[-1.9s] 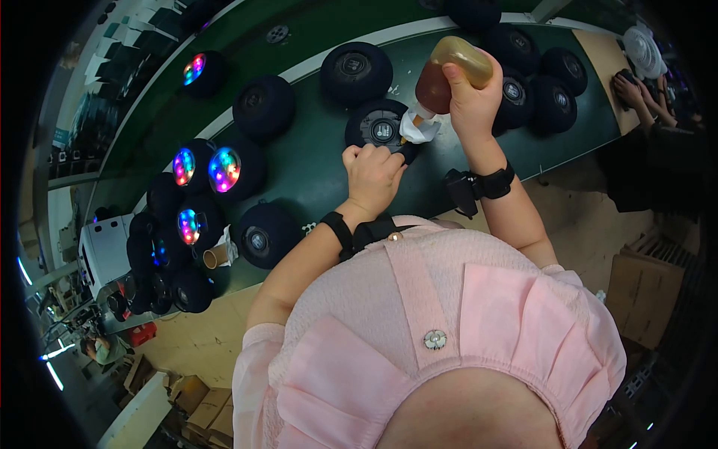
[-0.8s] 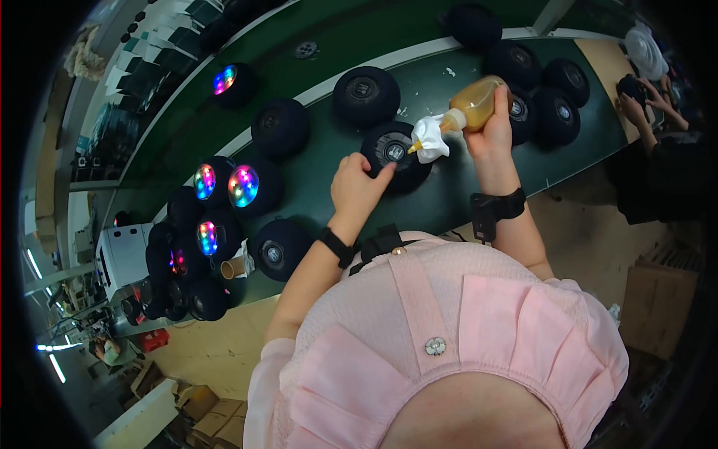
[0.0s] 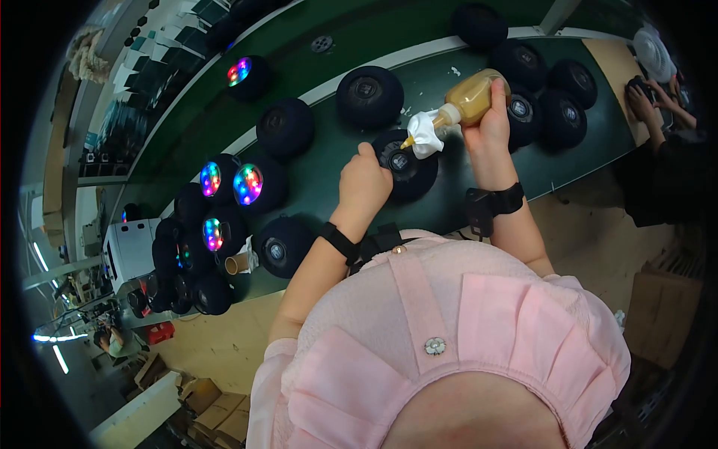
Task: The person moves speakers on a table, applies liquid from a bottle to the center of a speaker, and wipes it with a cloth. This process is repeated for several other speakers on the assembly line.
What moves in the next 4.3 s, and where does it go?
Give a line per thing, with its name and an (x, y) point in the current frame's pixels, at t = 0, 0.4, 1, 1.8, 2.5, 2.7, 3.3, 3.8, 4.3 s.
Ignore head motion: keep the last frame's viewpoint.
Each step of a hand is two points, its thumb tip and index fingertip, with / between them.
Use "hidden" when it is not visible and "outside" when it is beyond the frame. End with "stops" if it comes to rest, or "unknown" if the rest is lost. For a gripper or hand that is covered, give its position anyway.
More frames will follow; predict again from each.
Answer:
glue bottle with white cloth on nozzle: (471, 99) (444, 94) (432, 96) (535, 129) (556, 173) (546, 163) (520, 150) (553, 195) (549, 158)
round dark blue speaker: (404, 165) (406, 173) (407, 171) (425, 159) (457, 82) (452, 83) stops
round dark blue speaker: (369, 98) (369, 98) (369, 98) (369, 98) (369, 98) (374, 96) (401, 135) stops
round speaker with colored lights: (247, 76) (247, 76) (247, 76) (247, 76) (247, 76) (247, 76) (247, 76) (285, 31) (296, 53)
left hand: (378, 168)/(369, 159) (366, 166)/(365, 153) (372, 168)/(369, 155) (416, 188)/(394, 146) (437, 104)/(434, 83) (378, 83)/(361, 65) (329, 70)/(324, 72) (287, 34)/(270, 48) (342, 59)/(308, 47)
right hand: (501, 80)/(483, 77) (456, 75)/(458, 72) (433, 82)/(454, 74) (565, 120)/(542, 110) (582, 167)/(564, 156) (573, 153)/(552, 144) (550, 134)/(527, 130) (582, 183)/(565, 175) (567, 142)/(545, 142)

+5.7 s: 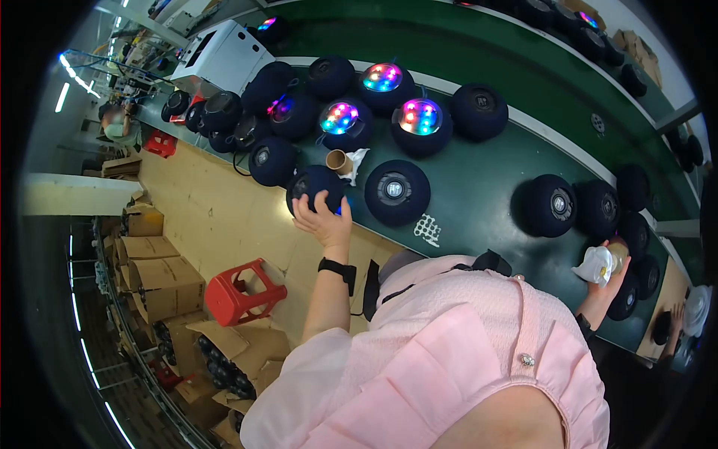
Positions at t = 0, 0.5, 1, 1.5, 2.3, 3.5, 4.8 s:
glue bottle with white cloth on nozzle: (610, 258) (606, 267) (602, 278) (598, 263) (609, 215) (613, 256) (611, 249)
round dark blue speaker: (545, 205) (545, 205) (549, 208) (522, 227) (524, 231) (529, 230) (519, 242)
round speaker with colored lights: (315, 193) (317, 170) (320, 178) stops
left hand: (342, 200)/(324, 192) (335, 185)/(326, 176) (566, 204)/(578, 189) (544, 209)/(542, 202) (549, 201)/(545, 198) (544, 210)/(541, 203) (548, 222)/(550, 221)
right hand: (628, 256)/(611, 242) (624, 266)/(609, 253) (624, 282)/(614, 265) (623, 271)/(615, 258) (625, 213)/(625, 215) (633, 264)/(625, 248) (630, 254)/(625, 244)

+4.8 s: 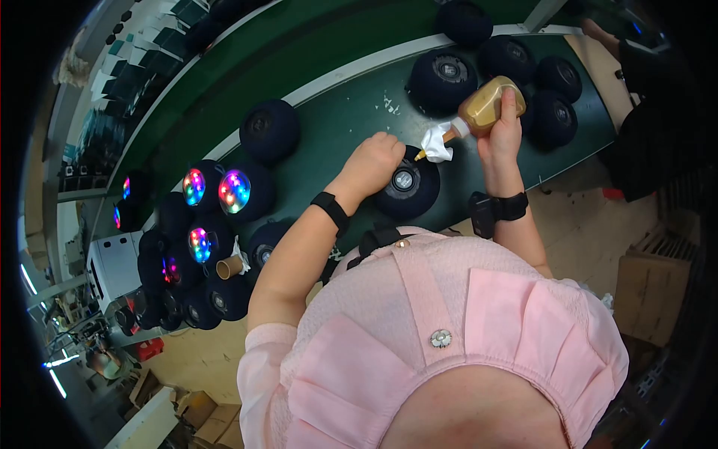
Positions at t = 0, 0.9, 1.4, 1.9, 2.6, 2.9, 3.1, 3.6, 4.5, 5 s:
glue bottle with white cloth on nozzle: (486, 108) (451, 101) (479, 100) (504, 124) (495, 119) (490, 117) (482, 107) (471, 101) (507, 114) (530, 141)
round dark blue speaker: (406, 183) (409, 184) (409, 184) (417, 185) (407, 192) (415, 189) (416, 187) (423, 183) (426, 185) (430, 196)
left hand: (397, 156)/(398, 152) (397, 147)/(395, 146) (396, 149)/(394, 149) (413, 165)/(417, 147) (402, 173)/(406, 164) (397, 161)/(395, 158) (392, 157)/(389, 155) (394, 154)/(391, 154) (396, 175)/(390, 175) (426, 174)/(428, 165)
right hand: (510, 91)/(498, 86) (447, 90)/(478, 75) (495, 86)/(498, 77) (535, 110)/(513, 104) unknown

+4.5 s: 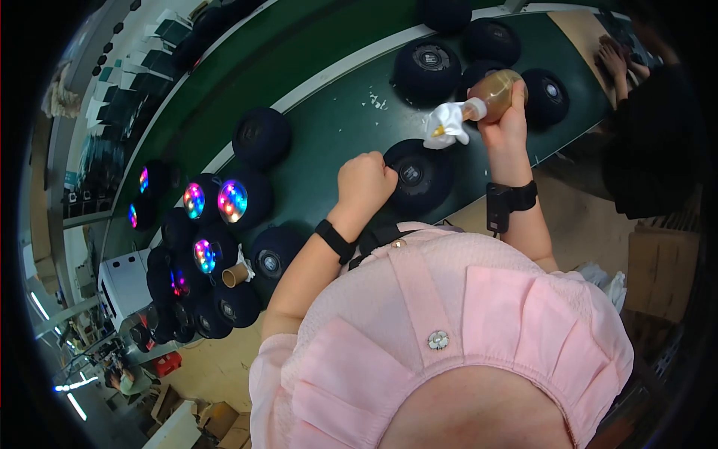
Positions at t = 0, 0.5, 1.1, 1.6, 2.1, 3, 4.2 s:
glue bottle with white cloth on nozzle: (492, 97) (519, 121) (497, 122) (469, 105) (454, 103) (522, 166) (545, 151)
round dark blue speaker: (427, 72) (427, 72) (427, 72) (427, 72) (427, 72) (427, 72) (467, 60)
round dark blue speaker: (416, 176) (422, 188) (417, 193) (420, 192) (418, 191) (438, 163) (504, 117)
round dark blue speaker: (480, 77) (480, 77) (480, 77) (480, 77) (480, 77) (480, 77) (538, 70)
left hand: (386, 169)/(380, 171) (415, 166)/(417, 157) (399, 166)/(411, 149) (390, 165)/(388, 148) (392, 165)/(391, 149) (436, 196)/(401, 138) (469, 62)/(443, 38)
right hand: (520, 83)/(498, 77) (548, 109)/(527, 104) (524, 106)/(508, 102) (475, 89)/(478, 83) (450, 90)/(473, 80) (544, 153)/(525, 149) (566, 150)/(536, 133)

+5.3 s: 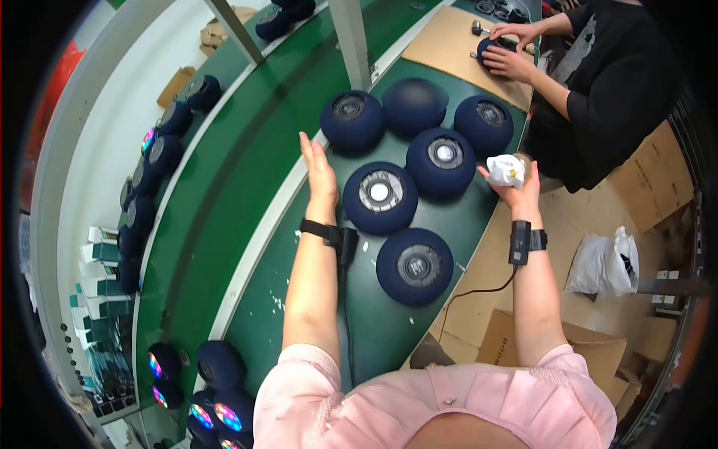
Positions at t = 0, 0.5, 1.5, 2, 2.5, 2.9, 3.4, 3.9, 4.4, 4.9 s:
glue bottle with white cloth on nozzle: (515, 168) (495, 255) (322, 341) (336, 349) (338, 346) (340, 346) (335, 334) (296, 344) (275, 352) (267, 402)
round dark blue speaker: (276, 445) (276, 445) (281, 445) (298, 395) (297, 380) (299, 383) (314, 398) (314, 409) stops
left hand: (314, 142)/(303, 134) (423, 304)/(418, 289) (296, 448)/(269, 442) (297, 405)/(295, 387) (305, 398)/(273, 380) (303, 400)/(274, 377) (300, 401)/(301, 387) (295, 399)/(292, 397) (287, 398)/(287, 397) (286, 399)/(288, 399)
right hand: (535, 159)/(507, 154) (474, 244)/(453, 252) (310, 324)/(305, 339) (328, 333)/(321, 345) (336, 331)/(325, 343) (335, 329)/(328, 344) (336, 317)/(326, 309) (290, 333)/(287, 317) (259, 355)/(267, 322) (262, 413)/(256, 375)

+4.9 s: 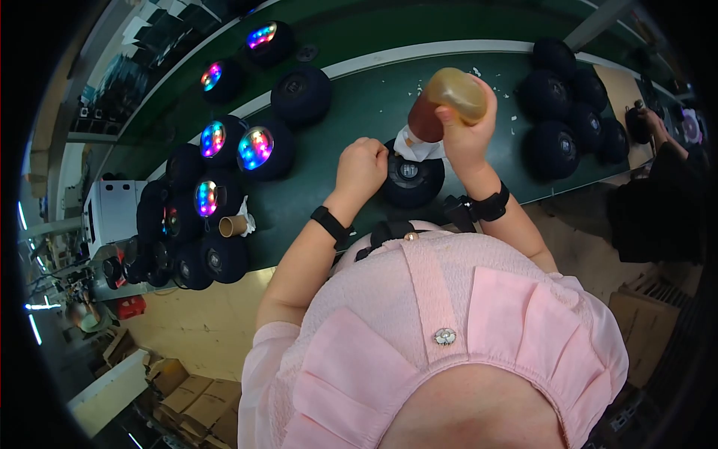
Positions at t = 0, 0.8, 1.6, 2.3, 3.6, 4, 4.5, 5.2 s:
glue bottle with white cloth on nozzle: (445, 104) (499, 117) (452, 88) (475, 95) (460, 90) (477, 92) (486, 115) (449, 103)
left hand: (382, 151)/(381, 154) (396, 145)/(402, 132) (381, 139)/(374, 127) (384, 150)/(380, 134) (391, 141)/(385, 126) (392, 143)/(386, 130) (387, 163)/(376, 149) (385, 164)/(374, 149)
right hand: (435, 107)/(470, 77) (530, 104)/(511, 101) (456, 75)/(475, 72) (497, 80)/(491, 78) (458, 78)/(482, 73) (473, 82)/(501, 72) (509, 98)/(502, 95) (445, 93)/(472, 80)

